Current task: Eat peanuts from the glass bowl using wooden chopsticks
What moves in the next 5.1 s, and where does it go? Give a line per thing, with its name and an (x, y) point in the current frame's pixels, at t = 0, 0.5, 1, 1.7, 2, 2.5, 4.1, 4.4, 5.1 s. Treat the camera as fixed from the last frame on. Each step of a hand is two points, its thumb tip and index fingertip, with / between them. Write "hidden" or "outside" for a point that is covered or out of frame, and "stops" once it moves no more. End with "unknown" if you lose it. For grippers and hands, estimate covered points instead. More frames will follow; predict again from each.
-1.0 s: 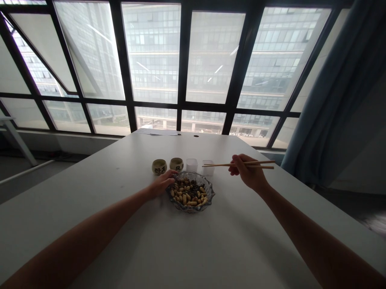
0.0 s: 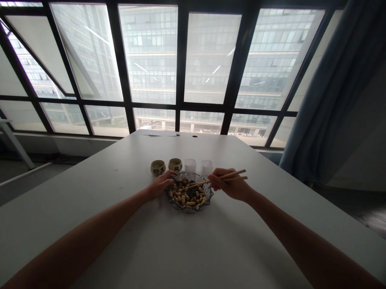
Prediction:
pair of wooden chopsticks: (217, 180) (221, 176) (219, 179) (215, 179) (215, 180) (216, 180) (224, 180) (223, 180) (228, 172)
left hand: (173, 181)/(177, 176) (173, 181)/(177, 176) (173, 181)/(176, 175) (173, 181)/(177, 175) (173, 181)/(177, 175) (173, 181)/(177, 176) (173, 179)/(177, 175) (164, 169)/(161, 162) (163, 174)/(157, 161)
right hand: (208, 177)/(212, 186) (215, 167)/(216, 177) (221, 171)/(222, 178) (218, 170)/(217, 184) (216, 171)/(216, 185) (217, 171)/(216, 186) (215, 175)/(223, 185) (214, 176)/(223, 186) unknown

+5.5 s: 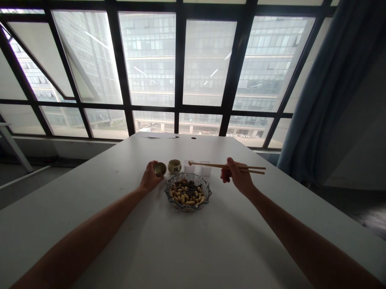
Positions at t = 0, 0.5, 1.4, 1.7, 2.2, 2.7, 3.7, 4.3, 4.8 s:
pair of wooden chopsticks: (227, 167) (229, 164) (183, 163) (205, 166) (211, 176) (215, 177) (218, 170) (221, 166) (222, 165)
left hand: (163, 176)/(158, 163) (163, 176)/(158, 163) (164, 176)/(159, 162) (164, 173)/(155, 161) (163, 169)/(160, 161) (170, 177)/(166, 183) (166, 172)/(164, 173) (163, 171)/(152, 162) (163, 173)/(154, 163)
right hand: (228, 158)/(224, 172) (231, 154)/(227, 168) (176, 156)/(178, 165) (198, 157)/(197, 168) (203, 168)/(204, 180) (203, 174)/(208, 185) (210, 160)/(211, 173) (215, 156)/(213, 167) (216, 155)/(214, 166)

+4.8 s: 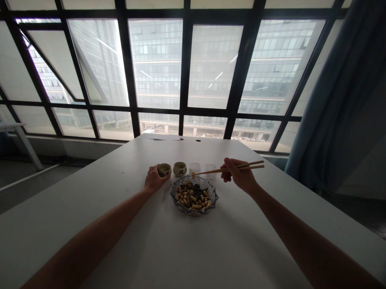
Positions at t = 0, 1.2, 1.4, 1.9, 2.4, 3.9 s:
pair of wooden chopsticks: (230, 169) (236, 161) (236, 162) (235, 163) (237, 163) (233, 163)
peanut: (194, 175) (198, 161) (198, 162) (198, 164) (200, 163) (196, 164)
left hand: (168, 175)/(160, 165) (168, 175)/(160, 164) (168, 175)/(160, 164) (168, 173)/(159, 164) (167, 168)/(161, 157) (175, 175)/(178, 163)
right hand: (224, 159)/(221, 170) (237, 149)/(236, 159) (236, 150)/(236, 159) (235, 151)/(234, 161) (238, 148)/(236, 160) (232, 152)/(229, 163)

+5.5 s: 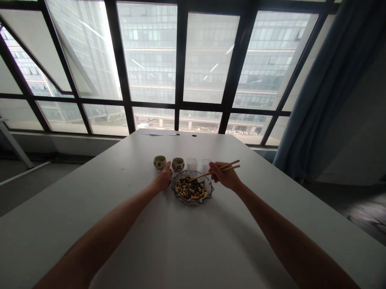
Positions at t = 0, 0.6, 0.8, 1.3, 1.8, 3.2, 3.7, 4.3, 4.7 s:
pair of wooden chopsticks: (215, 171) (214, 172) (216, 171) (216, 173) (217, 165) (223, 163) (225, 161) (223, 163) (222, 164)
left hand: (171, 173)/(172, 163) (179, 176)/(177, 176) (179, 176)/(177, 176) (179, 176)/(177, 177) stops
right hand: (209, 163)/(210, 174) (207, 166)/(211, 174) (207, 167)/(212, 175) (206, 171)/(213, 178) (208, 159)/(213, 167) (219, 157)/(221, 163) stops

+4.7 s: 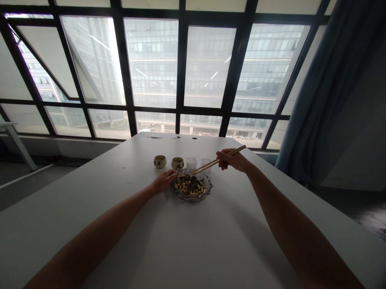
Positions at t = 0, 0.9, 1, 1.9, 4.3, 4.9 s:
peanut: (194, 173) (193, 164) (193, 164) (194, 168) hidden hidden
left hand: (177, 174)/(177, 177) (177, 174)/(177, 178) (177, 174)/(177, 177) (180, 169)/(174, 158) unknown
right hand: (216, 153)/(219, 160) (220, 147)/(220, 154) (220, 147)/(220, 154) (220, 149)/(220, 156) (208, 156)/(213, 164) (207, 160)/(213, 166)

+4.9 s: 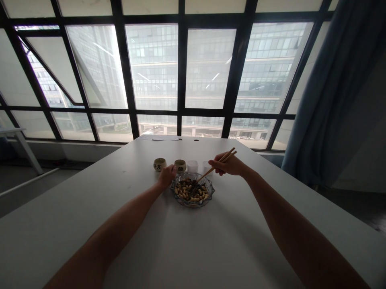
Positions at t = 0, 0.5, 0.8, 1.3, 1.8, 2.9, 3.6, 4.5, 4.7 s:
pair of wooden chopsticks: (216, 166) (215, 166) (217, 165) (219, 163) (228, 156) (225, 159) (234, 154) (238, 150) (234, 154)
small dark snack piece: hidden hidden hidden (195, 180) (198, 164) (195, 169) (199, 166) hidden hidden
right hand: (208, 163)/(215, 169) (207, 163)/(214, 169) (209, 161)/(217, 168) (214, 156)/(218, 164) (227, 146)/(228, 154) (223, 150)/(223, 158) (226, 148)/(228, 155) (235, 142)/(235, 150) (229, 147)/(230, 154)

